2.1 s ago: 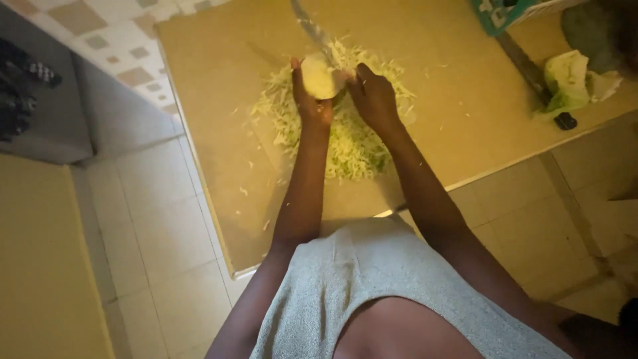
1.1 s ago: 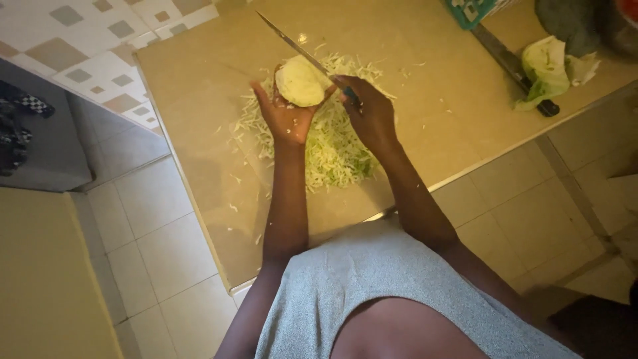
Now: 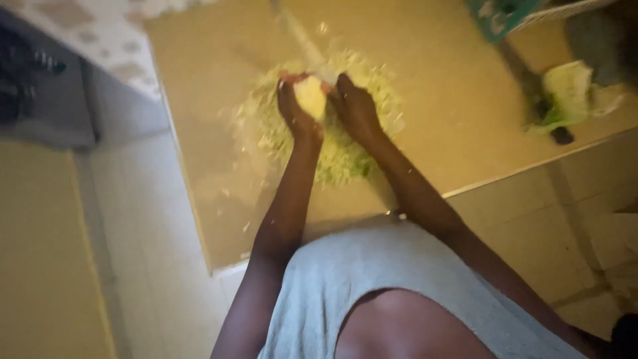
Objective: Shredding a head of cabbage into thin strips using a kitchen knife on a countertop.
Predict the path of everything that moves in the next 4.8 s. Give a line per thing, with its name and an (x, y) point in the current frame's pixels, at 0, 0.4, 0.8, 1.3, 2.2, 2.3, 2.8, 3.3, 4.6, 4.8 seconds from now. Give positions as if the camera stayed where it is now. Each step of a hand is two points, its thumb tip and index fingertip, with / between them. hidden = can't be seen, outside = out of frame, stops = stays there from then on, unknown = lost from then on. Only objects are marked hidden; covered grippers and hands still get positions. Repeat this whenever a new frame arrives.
blue-handled kitchen knife: (311, 55) (318, 87) (300, 70) (286, 87) (307, 52) (316, 47) (313, 46) (336, 35) (300, 60) (287, 79)
left hand: (290, 76)/(300, 78) (283, 86)/(295, 88) (293, 71)/(307, 68) (277, 83)/(302, 79) (276, 73)/(293, 74) (291, 73)/(299, 74) (320, 71)/(305, 75) (311, 68)/(296, 72) (311, 76)/(302, 82) (312, 66)/(304, 78)
right hand: (326, 86)/(339, 92) (320, 106)/(334, 112) (323, 110)/(339, 117) (315, 124)/(328, 125) (322, 100)/(334, 96) (325, 91)/(339, 93) (328, 94)/(339, 98) (335, 90)/(354, 75) (324, 104)/(334, 109) (318, 112)/(325, 110)

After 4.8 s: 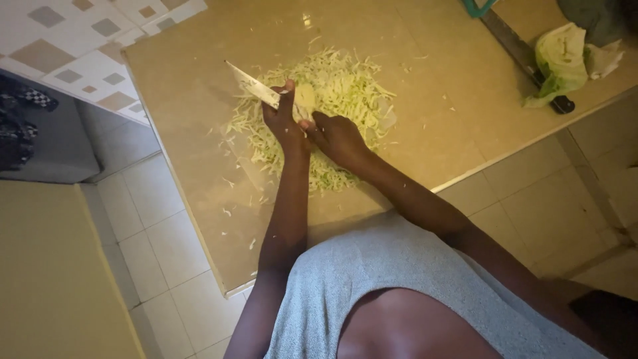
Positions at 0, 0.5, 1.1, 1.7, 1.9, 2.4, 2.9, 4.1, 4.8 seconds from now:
pale cabbage chunk: (300, 101) (305, 104) (302, 102) (298, 109) (296, 109) (291, 111) (300, 100) (300, 104) (300, 113)
blue-handled kitchen knife: (270, 97) (307, 48) (271, 92) (294, 63) (292, 68) (279, 82) (277, 99) (293, 56) (318, 98)
left hand: (292, 82)/(286, 93) (295, 84)/(290, 90) (296, 84)/(286, 91) (295, 84)/(286, 93) (293, 86)/(282, 94) (290, 86)/(279, 94) (289, 87)/(282, 97) (272, 87)/(284, 88) (275, 97)/(283, 92)
right hand: (306, 125)/(313, 120) (316, 97)/(330, 96) (303, 130)/(312, 125) (310, 93)/(323, 90) (302, 110)/(321, 107) (309, 118)/(318, 118) (308, 131)/(321, 143) (322, 97)/(324, 99) (305, 106)/(309, 101)

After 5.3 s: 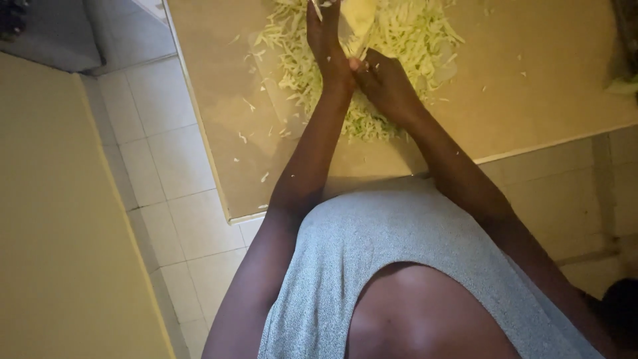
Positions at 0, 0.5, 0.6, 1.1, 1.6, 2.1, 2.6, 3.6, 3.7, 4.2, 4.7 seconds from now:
pale cabbage chunk: (357, 20) (339, 23) (341, 21) (335, 25) (350, 18) (341, 9) (338, 25) (341, 32) (339, 31) (347, 30) (341, 30)
blue-handled kitchen knife: (330, 22) (363, 8) outside (333, 17) (330, 21) (330, 31) outside (348, 27) (321, 39) (318, 35) (315, 30)
left hand: (329, 8)/outside (308, 2)/(326, 1) outside/(326, 3) (295, 2)/outside (313, 34)/outside (298, 5)/outside (291, 1)/(327, 2) (296, 8)/outside (297, 8)/outside (311, 1)/outside outside
right hand: (351, 60)/(368, 81) (360, 17)/(384, 34) (361, 4)/(374, 16) (349, 37)/(354, 54) (354, 58)/(371, 84) (359, 52)/(371, 99) (369, 9)/(373, 5) (353, 50)/(358, 68) (350, 66)/(356, 84) (377, 14)/(388, 36) (348, 72)/(358, 84)

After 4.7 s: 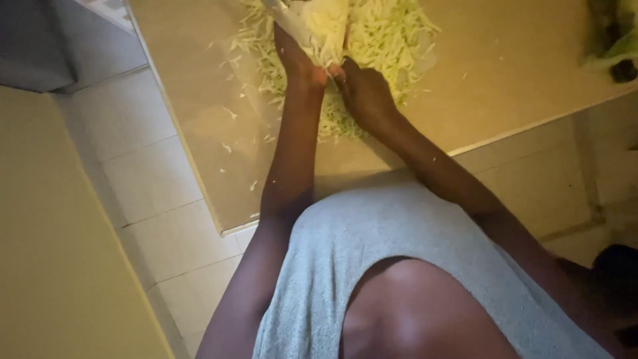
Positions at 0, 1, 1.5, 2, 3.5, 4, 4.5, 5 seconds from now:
pale cabbage chunk: (323, 25) (326, 29) (307, 13) (299, 20) (328, 24) (311, 23) (322, 16) (322, 24)
blue-handled kitchen knife: (297, 28) (306, 30) (353, 9) (392, 1) (311, 15) (307, 14) (303, 13) hidden
left hand: outside (280, 2)/outside outside outside outside outside outside (245, 37)/(264, 19)
right hand: (334, 69)/(345, 79) (340, 73)/(351, 83) (383, 22)/(376, 7) (404, 3)/(421, 30) (344, 48)/(352, 58) (351, 7)/(355, 5) (337, 40)/(343, 52) (353, 14)/(357, 29)

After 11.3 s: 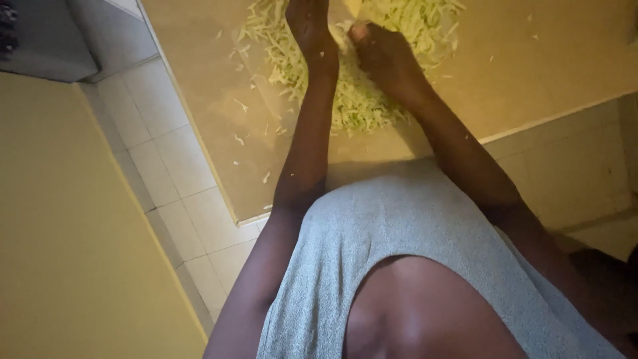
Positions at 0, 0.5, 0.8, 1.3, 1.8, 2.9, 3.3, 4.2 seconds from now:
pale cabbage chunk: hidden hidden hidden (336, 13) (308, 18) (329, 15) (321, 23) (333, 22)
blue-handled kitchen knife: (345, 20) (368, 8) (354, 21) (334, 35) (338, 17) (304, 20) (350, 6) (322, 26)
right hand: (356, 30)/(367, 53) (368, 19)/(368, 40) (360, 47)/(368, 59) (354, 66)/(364, 84) (363, 57)/(365, 73) (333, 59)/(360, 68) (363, 60)/(376, 77) (340, 53)/(355, 59)

